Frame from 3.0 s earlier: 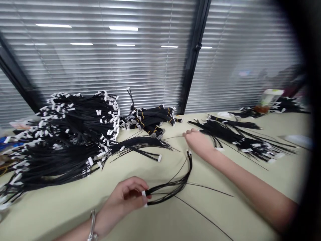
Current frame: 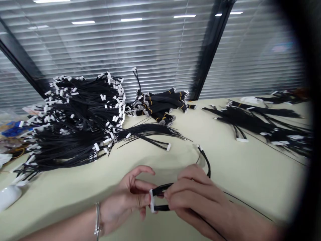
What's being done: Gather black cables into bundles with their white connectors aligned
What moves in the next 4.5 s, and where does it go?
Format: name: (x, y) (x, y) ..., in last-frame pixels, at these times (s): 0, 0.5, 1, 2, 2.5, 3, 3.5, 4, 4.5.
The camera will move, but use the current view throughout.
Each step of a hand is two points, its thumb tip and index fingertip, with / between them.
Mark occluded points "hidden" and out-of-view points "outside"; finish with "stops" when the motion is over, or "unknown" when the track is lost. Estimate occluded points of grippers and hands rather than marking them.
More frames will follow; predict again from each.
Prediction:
black cable harness with white connectors: (171, 185) (170, 189) (211, 183) (195, 177) (186, 174) (195, 180) (194, 167) (187, 158) (177, 156)
single thin black wire: (208, 224) (209, 229) outside (258, 216) (244, 205) (251, 211) (243, 202) hidden hidden
single thin black wire: hidden hidden hidden hidden (183, 122) (222, 90) (223, 169) (208, 234) (248, 184)
left hand: (154, 197)/(153, 174) (155, 200)/(153, 176) (162, 199)/(156, 179) (152, 182)/(157, 173) (150, 180)/(156, 169) (129, 153)/(134, 148) (163, 180)/(160, 176) (165, 175)/(161, 176) (163, 177)/(160, 179)
right hand: (177, 203)/(174, 213) (184, 203)/(174, 215) (172, 206)/(172, 214) (189, 132)/(191, 132) (205, 117)/(203, 121) (216, 103)/(208, 102) (179, 176)/(173, 180) (189, 211)/(174, 212) (178, 188)/(176, 197)

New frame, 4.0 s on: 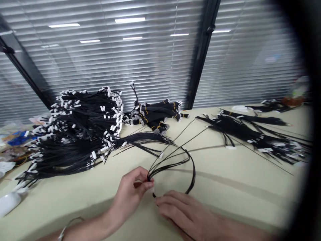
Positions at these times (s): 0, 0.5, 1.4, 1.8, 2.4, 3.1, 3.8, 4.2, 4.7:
black cable harness with white connectors: (173, 164) (165, 162) (166, 174) (166, 175) (166, 176) (167, 177) (164, 171) (164, 169) (164, 172)
single thin black wire: (185, 232) (222, 187) (209, 203) (211, 210) (198, 195) (199, 199) hidden hidden hidden
single thin black wire: hidden hidden hidden hidden hidden hidden hidden (172, 143) (176, 137)
left hand: (153, 180)/(150, 181) (152, 183)/(149, 185) (155, 195)/(154, 198) (155, 197)/(154, 199) (155, 197)/(155, 199) (155, 199)/(154, 201) (159, 202)/(159, 198) (159, 200)/(155, 196) (157, 200)/(154, 188)
right hand: (171, 213)/(157, 213) (165, 192)/(163, 201) (166, 197)/(160, 203) (170, 199)/(161, 204) (161, 200)/(157, 202) (161, 207)/(161, 212) (166, 178)/(168, 190) (184, 148)/(181, 145) (201, 141)/(199, 142)

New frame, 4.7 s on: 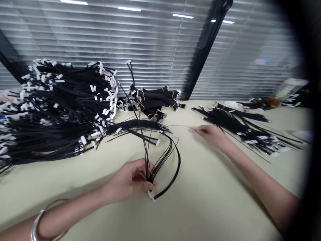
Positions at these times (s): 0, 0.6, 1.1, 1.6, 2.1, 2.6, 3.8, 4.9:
single thin black wire: (173, 126) (192, 202) (193, 201) (180, 209) (181, 208) (166, 208) (169, 212) (170, 150)
left hand: (155, 187)/(152, 175) (155, 185)/(153, 174) (154, 184)/(153, 174) (152, 185)/(150, 178) (152, 184)/(150, 179) (148, 185)/(149, 184) (156, 178)/(150, 177) (158, 178)/(157, 176)
right hand: (197, 130)/(195, 132) (156, 188)/(154, 192) (158, 186)/(155, 190) (157, 190)/(154, 189) (157, 188)/(153, 193) (155, 192)/(154, 196) (157, 189)/(154, 190) (157, 172)/(161, 173)

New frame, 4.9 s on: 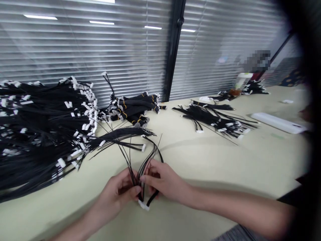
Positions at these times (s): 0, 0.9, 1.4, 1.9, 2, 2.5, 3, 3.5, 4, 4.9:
black cable harness with white connectors: (147, 162) (148, 161) (136, 154) (147, 166) (149, 166) (148, 162) (143, 164) stops
single thin black wire: (152, 154) (162, 143) hidden hidden hidden hidden hidden hidden hidden hidden
single thin black wire: hidden hidden hidden hidden hidden (152, 121) (187, 191) (191, 187) (187, 199) (189, 194)
left hand: (142, 185)/(142, 183) (142, 196)/(140, 188) (122, 162)/(123, 164) (136, 181)/(136, 188) (137, 183)/(136, 191) (138, 182)/(139, 186) (138, 184)/(137, 187) (137, 184)/(137, 189) stops
right hand: (142, 180)/(146, 179) (148, 184)/(144, 181) (161, 158)/(159, 160) (161, 134)/(158, 133) (157, 134)/(156, 133) (165, 121)/(161, 121) (140, 188)/(138, 190) (140, 187)/(138, 192) (141, 192)/(136, 194) (143, 189)/(143, 187)

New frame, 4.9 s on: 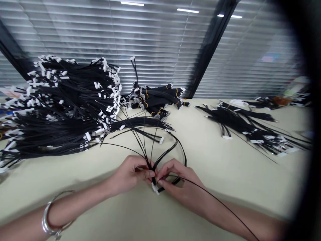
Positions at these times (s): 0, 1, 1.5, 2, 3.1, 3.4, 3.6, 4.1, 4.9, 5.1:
black cable harness with white connectors: (164, 155) (164, 156) (165, 156) (166, 157) (174, 152) (173, 154) (166, 158) (169, 158) stops
single thin black wire: (216, 197) (211, 203) (210, 206) (210, 211) (182, 141) hidden hidden hidden hidden hidden
left hand: (157, 174)/(156, 179) (156, 174)/(156, 181) (156, 175)/(157, 184) (156, 175)/(157, 184) (159, 177)/(157, 182) (162, 186)/(158, 184) (162, 183)/(158, 181) (163, 183)/(157, 184) stops
right hand: (161, 178)/(162, 177) (165, 179)/(165, 184) (164, 180)/(164, 188) (166, 182)/(162, 189) (165, 169)/(166, 170) (161, 173)/(164, 174) (171, 160)/(171, 163) (174, 127)/(173, 127) (172, 123)/(173, 120) (169, 123)/(172, 123)

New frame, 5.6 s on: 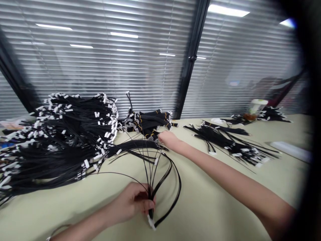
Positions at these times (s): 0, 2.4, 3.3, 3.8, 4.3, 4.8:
black cable harness with white connectors: (163, 179) (163, 180) (162, 180) (164, 179) (165, 178) (157, 173)
single thin black wire: hidden hidden hidden hidden (157, 134) (174, 153)
left hand: (157, 203)/(154, 207) (158, 205)/(154, 208) (158, 204)/(155, 207) (159, 202)/(154, 206) (158, 201)/(155, 205) (153, 188)/(154, 192)

